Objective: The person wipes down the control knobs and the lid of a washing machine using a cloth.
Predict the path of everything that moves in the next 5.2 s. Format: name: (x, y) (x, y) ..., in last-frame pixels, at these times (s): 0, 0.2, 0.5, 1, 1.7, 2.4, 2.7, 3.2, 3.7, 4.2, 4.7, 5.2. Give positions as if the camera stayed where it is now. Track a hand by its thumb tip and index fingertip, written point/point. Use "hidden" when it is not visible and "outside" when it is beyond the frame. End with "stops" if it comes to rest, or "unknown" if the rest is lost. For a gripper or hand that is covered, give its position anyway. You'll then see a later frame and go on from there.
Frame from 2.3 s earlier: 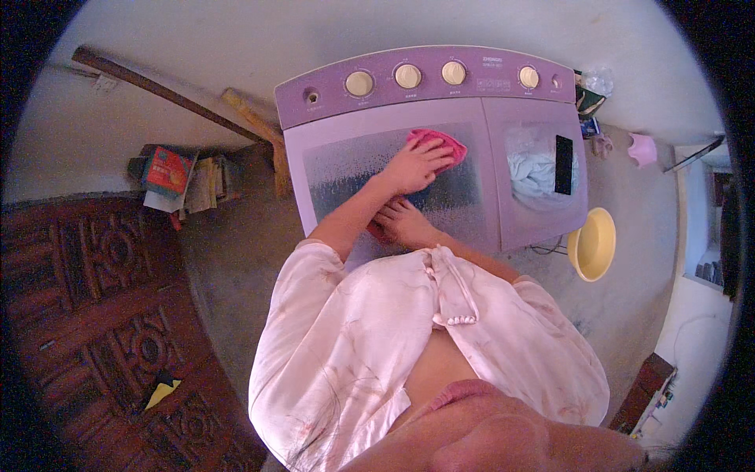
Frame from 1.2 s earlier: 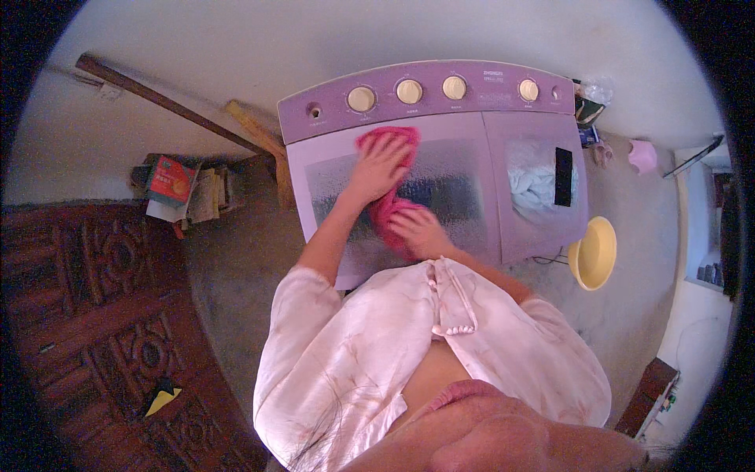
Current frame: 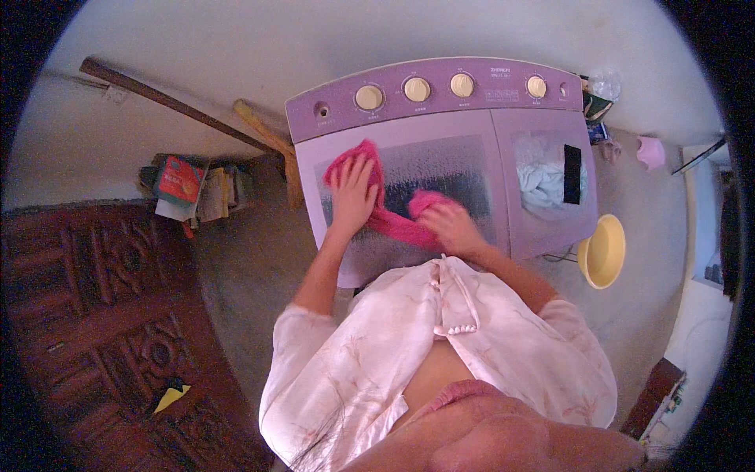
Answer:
pink cloth: (387, 217) (409, 195) (429, 216) (422, 213) (428, 207) (400, 208) (419, 185) (418, 202) (388, 210) (419, 208) (419, 220) (396, 215)
left hand: (378, 186)/(378, 160) (422, 184)/(435, 166) (391, 208)/(390, 184) (395, 207)/(392, 183) (388, 199)/(382, 174) (373, 175)/(365, 151) (433, 181)/(441, 161) (435, 233)/(442, 211) (384, 167)/(382, 143) (376, 209)/(373, 186) (386, 202)/(382, 178) (398, 171)/(399, 149)
right hand: (435, 229)/(422, 211) (408, 237)/(392, 221) (469, 175)/(463, 155) (436, 162)/(427, 144) (472, 174)/(469, 154) (450, 200)/(442, 182) (407, 235)/(394, 217) (386, 173)/(377, 161) (430, 232)/(414, 214) (468, 170)/(464, 150) (445, 157)/(438, 140) (436, 214)/(431, 192)

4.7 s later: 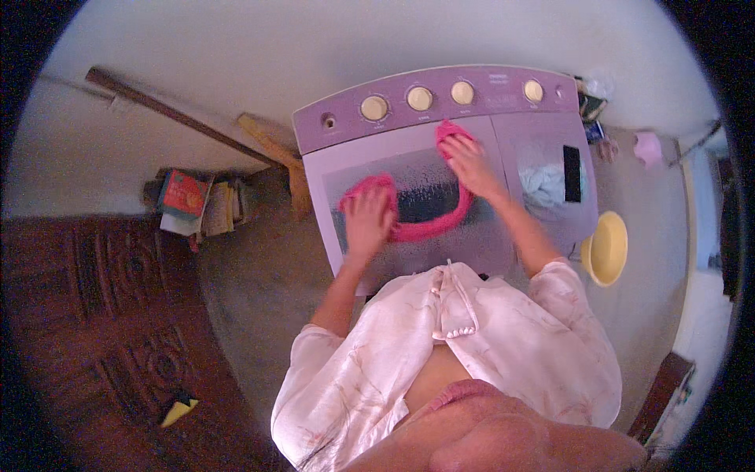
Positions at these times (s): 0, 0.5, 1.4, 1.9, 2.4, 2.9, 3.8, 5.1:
pink cloth: (425, 227) (402, 223) (397, 228) (450, 203) (399, 212) (426, 210) (402, 200) (430, 186)
left hand: (392, 212)/(387, 188) (402, 181)/(401, 159) (383, 186)/(373, 165) (436, 228)/(435, 203) (360, 193)/(346, 171) (384, 213)/(377, 190) (421, 182)/(421, 157) (437, 186)/(440, 165)
right hand: (447, 164)/(439, 148) (441, 221)/(435, 199) (430, 245)/(417, 228) (436, 161)/(429, 143) (449, 189)/(441, 172) (473, 177)/(467, 156) (419, 255)/(401, 242) (412, 251)/(392, 239)

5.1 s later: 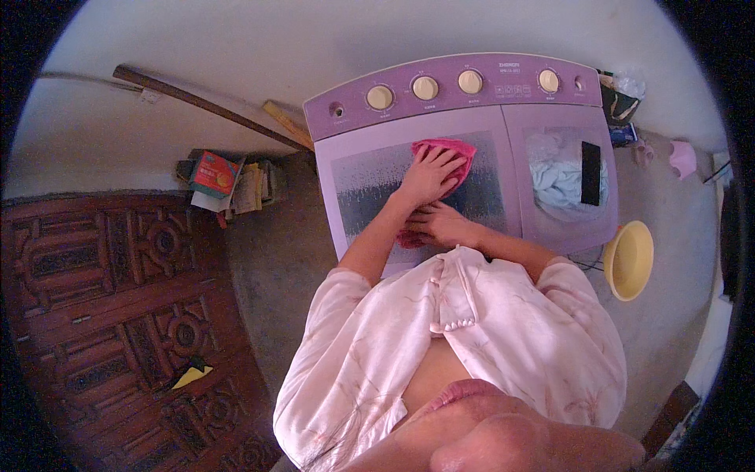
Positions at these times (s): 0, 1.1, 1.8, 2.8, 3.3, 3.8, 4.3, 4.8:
pink cloth: (442, 175) (403, 212) (449, 189) (431, 229) (427, 195) (413, 181) (451, 179) (431, 209)
left hand: (449, 175)/(454, 154) (399, 170)/(390, 146) (454, 228)/(453, 200) (416, 196)/(414, 171) (449, 225)/(447, 201) (432, 167)/(432, 143) (435, 228)/(436, 203) (392, 206)/(375, 182)
right hand: (420, 238)/(400, 224) (456, 224)/(440, 204) (422, 158)/(409, 144) (482, 201)/(472, 180) (417, 176)/(400, 162) (422, 238)/(404, 223) (450, 142)/(439, 123) (483, 166)/(472, 145)

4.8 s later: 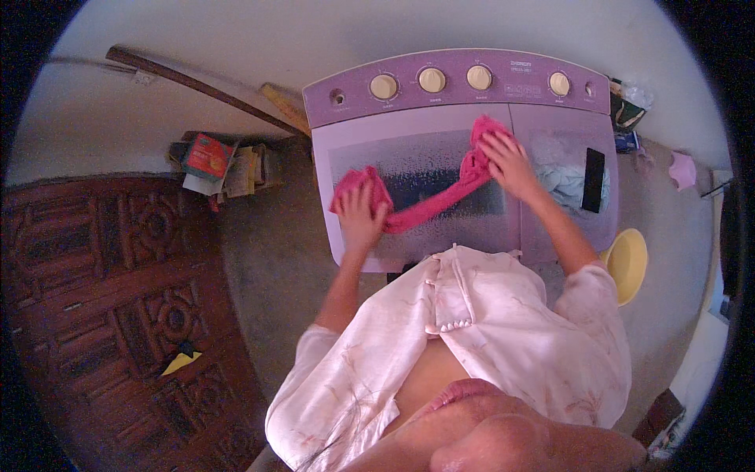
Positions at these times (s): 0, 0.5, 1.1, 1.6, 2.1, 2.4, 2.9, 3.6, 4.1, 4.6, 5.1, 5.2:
pink cloth: (429, 206) (418, 217) (439, 198) (436, 174) (444, 190) (446, 196) (428, 173) (423, 192) (405, 178) (435, 185) (392, 213) (402, 216)
left hand: (389, 202)/(373, 177) (405, 175)/(397, 151) (428, 227)/(425, 200) (439, 176)/(443, 152) (450, 231)/(453, 203) (429, 228)/(426, 200) (440, 170)/(444, 145) (436, 229)/(434, 202) (428, 166)/(429, 140) (419, 230)/(409, 199) (357, 195)/(334, 174) (376, 166)/(358, 141)
right hand: (484, 166)/(474, 144) (460, 210)/(445, 191) (432, 171)/(417, 153) (418, 234)/(398, 220) (411, 155)/(396, 141) (449, 162)/(435, 143) (421, 237)/(403, 224) (415, 168)/(400, 154) (411, 237)/(393, 224) (416, 143)/(403, 124) (439, 192)/(425, 171) (447, 217)/(434, 196)

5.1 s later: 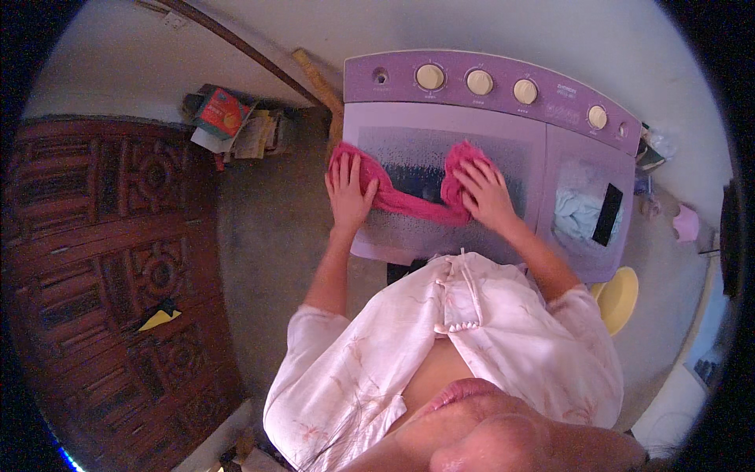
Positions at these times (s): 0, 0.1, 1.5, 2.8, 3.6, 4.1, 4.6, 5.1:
pink cloth: (410, 204) (420, 209) (448, 238) (474, 231) (475, 242) (459, 207) (444, 176) (447, 197)
left hand: (377, 178)/(359, 152) (403, 153)/(390, 124) (395, 241)/(384, 211) (425, 231)/(429, 206) (415, 227)/(416, 198) (448, 198)/(453, 170) (434, 141)/(425, 113) (398, 175)/(386, 149)
right hand: (462, 193)/(453, 170) (464, 220)/(456, 196) (499, 196)/(492, 171) (498, 223)/(499, 199) (513, 224)/(523, 199) (479, 208)/(480, 182) (480, 142)/(485, 117) (518, 179)/(528, 155)

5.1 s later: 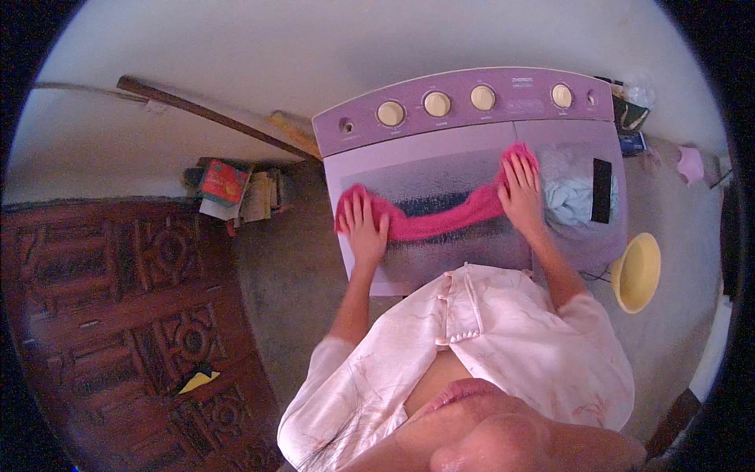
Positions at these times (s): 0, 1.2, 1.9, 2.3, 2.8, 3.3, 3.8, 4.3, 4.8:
pink cloth: (436, 222) (456, 253) (457, 251) (402, 192) (432, 215) (439, 264) (420, 197) (427, 201) (416, 195)
left hand: (387, 212)/(369, 191) (417, 253)/(408, 228) (411, 252)/(400, 227) (377, 165)/(358, 146) (382, 207)/(364, 186) (412, 246)/(403, 222) (416, 185)/(410, 159) (380, 208)/(363, 185) (384, 179)/(365, 157)
right hand: (502, 183)/(504, 156) (490, 224)/(482, 201) (489, 228)/(481, 205) (435, 164)/(431, 141) (496, 173)/(500, 149) (490, 223)/(486, 199) (427, 199)/(418, 175) (492, 186)/(487, 162) (463, 156)/(455, 135)

